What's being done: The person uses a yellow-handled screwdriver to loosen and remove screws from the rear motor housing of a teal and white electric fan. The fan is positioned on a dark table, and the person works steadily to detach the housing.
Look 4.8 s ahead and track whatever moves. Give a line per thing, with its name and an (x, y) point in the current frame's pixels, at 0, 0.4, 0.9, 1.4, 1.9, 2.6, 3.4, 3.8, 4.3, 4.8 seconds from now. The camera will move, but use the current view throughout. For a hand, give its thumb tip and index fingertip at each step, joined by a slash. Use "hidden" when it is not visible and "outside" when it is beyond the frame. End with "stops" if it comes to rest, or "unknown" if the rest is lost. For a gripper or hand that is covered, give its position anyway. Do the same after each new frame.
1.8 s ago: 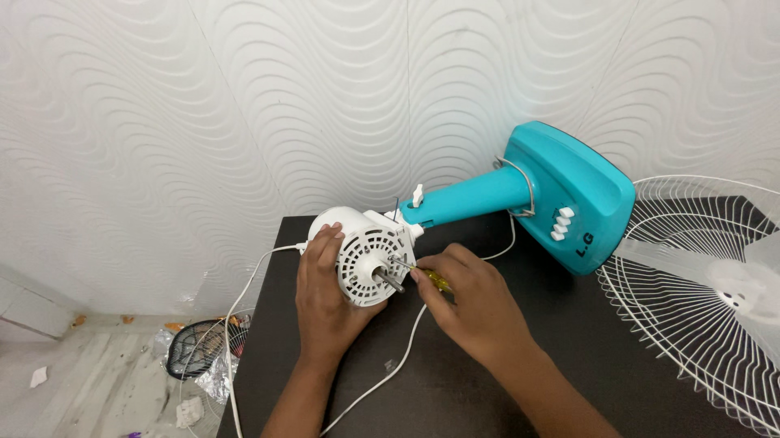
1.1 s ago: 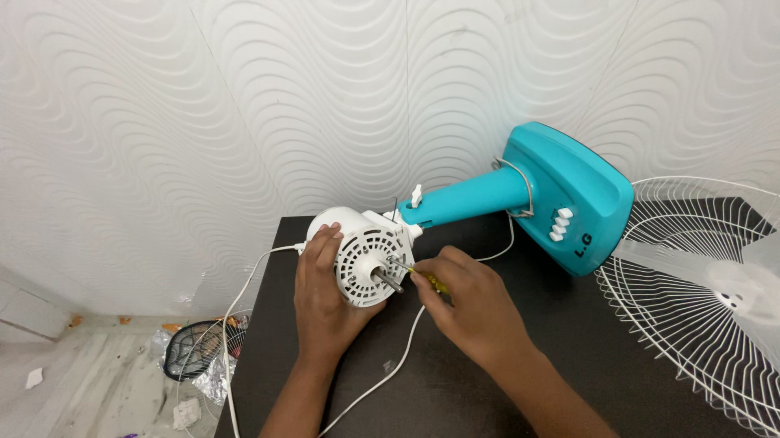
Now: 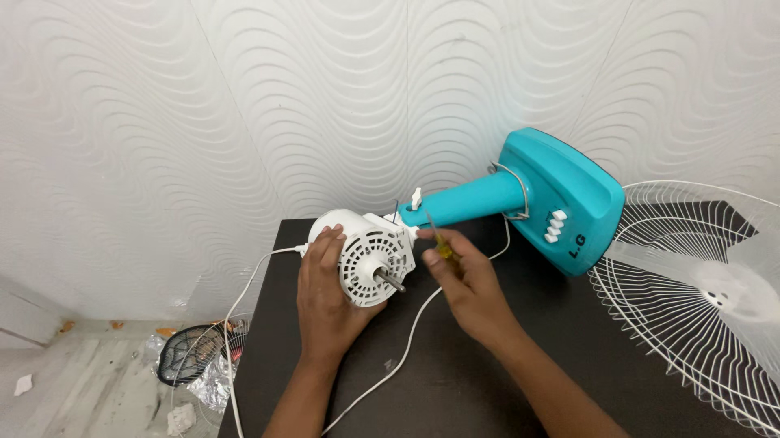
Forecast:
yellow-handled screwdriver: (442, 246) (404, 266) (406, 274) (409, 275) (415, 271) (437, 267) (430, 271) (434, 276) (427, 289) (416, 285)
left hand: (385, 289)/(344, 236) (383, 288)/(341, 236) (384, 287)/(341, 235) (384, 286)/(343, 235) (388, 289)/(344, 234) (387, 288)/(342, 234) (386, 287)/(342, 236) (376, 300)/(368, 236) (378, 327)/(366, 280) (406, 296)/(436, 292)
right hand: (422, 254)/(415, 237) (389, 271)/(393, 257) (392, 272)/(396, 254) (393, 272)/(397, 253) (406, 279)/(412, 254) (434, 271)/(430, 261) (415, 276)/(418, 265) (419, 278)/(420, 266) (427, 290)/(428, 280) (428, 323)/(417, 293)

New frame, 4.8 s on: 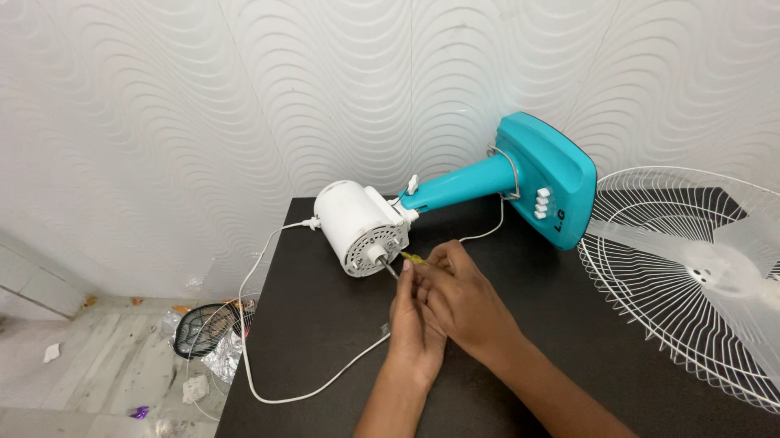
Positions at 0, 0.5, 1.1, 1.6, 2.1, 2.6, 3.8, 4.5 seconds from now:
yellow-handled screwdriver: (413, 259) (432, 272) (435, 270) (434, 270) (433, 271) (429, 268) (434, 267) (439, 257)
left hand: (405, 270)/(433, 268) (420, 257)/(441, 252) (417, 261)/(428, 253) (416, 261)/(425, 254) (414, 261)/(425, 253) (411, 257)/(427, 251) (418, 256)/(426, 242) (430, 259)/(443, 254)
right hand: (423, 293)/(414, 265) (444, 288)/(444, 274) (444, 288)/(444, 266) (442, 286)/(443, 265) (441, 289)/(441, 266) (438, 286)/(438, 271) (440, 287)/(445, 259) (450, 274)/(452, 252)

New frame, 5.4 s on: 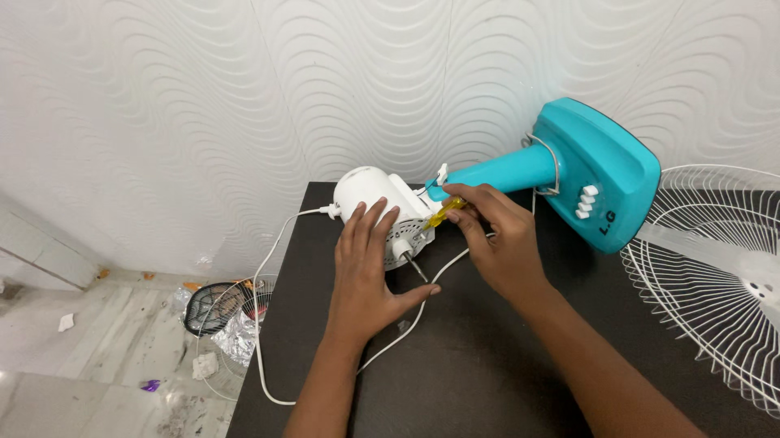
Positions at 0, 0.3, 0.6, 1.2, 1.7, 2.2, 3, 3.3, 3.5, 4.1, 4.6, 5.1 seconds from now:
yellow-handled screwdriver: (441, 214) (425, 207) (424, 205) (429, 212) (433, 208) (438, 203) (436, 230) (445, 227) (439, 231) stops
left hand: (439, 293)/(393, 209) (438, 290)/(394, 210) (434, 289)/(393, 210) (433, 288)/(394, 213) (432, 286)/(395, 211) (427, 285)/(392, 212) (417, 277)/(396, 210) (416, 279)/(395, 210) (416, 278)/(395, 209) (406, 273)/(416, 283) (417, 263)/(425, 279) (413, 258)/(421, 277)
right hand: (450, 211)/(448, 184) (436, 197)/(418, 168) (433, 192)/(417, 164) (435, 205)/(425, 181) (441, 197)/(431, 171) (443, 185)/(434, 156) (418, 248)/(419, 235) (417, 246)/(424, 232) (422, 244)/(420, 235) (418, 249)/(417, 236) (418, 248)/(418, 236) (409, 243)/(418, 231)

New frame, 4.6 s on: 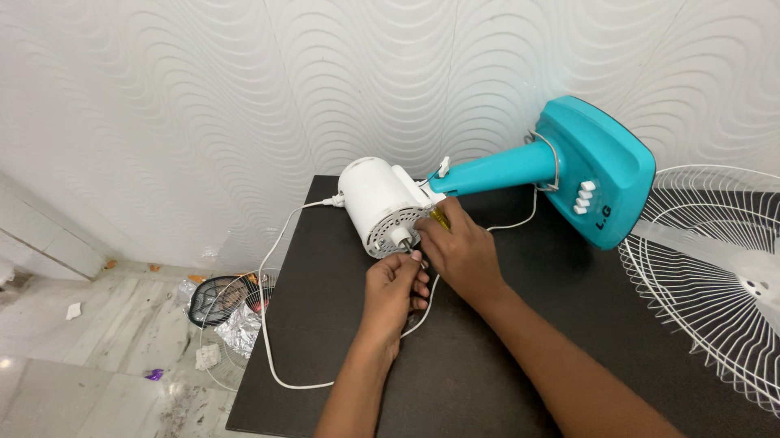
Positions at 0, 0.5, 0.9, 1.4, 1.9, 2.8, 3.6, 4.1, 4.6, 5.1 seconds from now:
yellow-handled screwdriver: (440, 219) (441, 216) (449, 211) (447, 210) (442, 211) (485, 235) (448, 255) stops
left hand: (419, 252)/(426, 268) (415, 247)/(422, 265) (414, 247)/(425, 262) (417, 247)/(424, 263) (417, 249)/(421, 267) (401, 267)/(393, 196) (418, 250)/(403, 197) stops
right hand: (420, 237)/(420, 224) (411, 231)/(421, 220) (417, 233)/(425, 217) (416, 235)/(421, 220) (423, 236)/(421, 228) (491, 216)/(499, 215) (462, 258)/(452, 260) (460, 257)/(450, 268) (459, 258)/(449, 271) (459, 254)/(450, 262)

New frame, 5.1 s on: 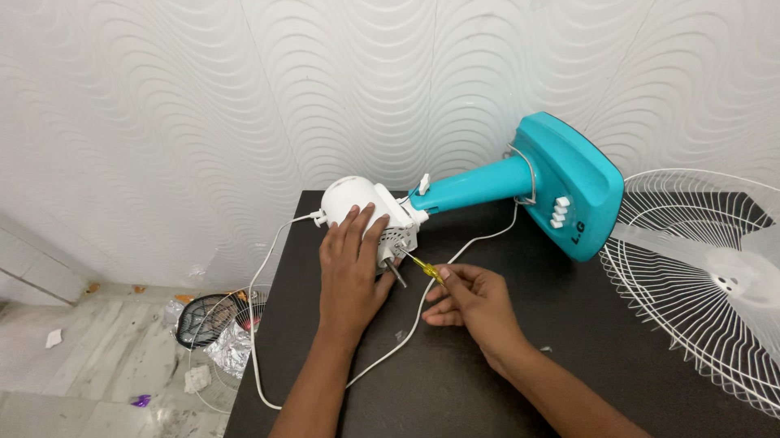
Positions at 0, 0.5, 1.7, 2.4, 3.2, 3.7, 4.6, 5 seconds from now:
yellow-handled screwdriver: (431, 271) (444, 256) (405, 205) (414, 207) (412, 204) (411, 207) (431, 272) (427, 281)
right hand: (444, 269)/(435, 276) (438, 265)/(442, 251) (398, 206)/(400, 198) (405, 210)/(409, 204) (404, 206)/(408, 203) (404, 206)/(406, 204) (441, 272)/(427, 271) (432, 279)/(420, 268)

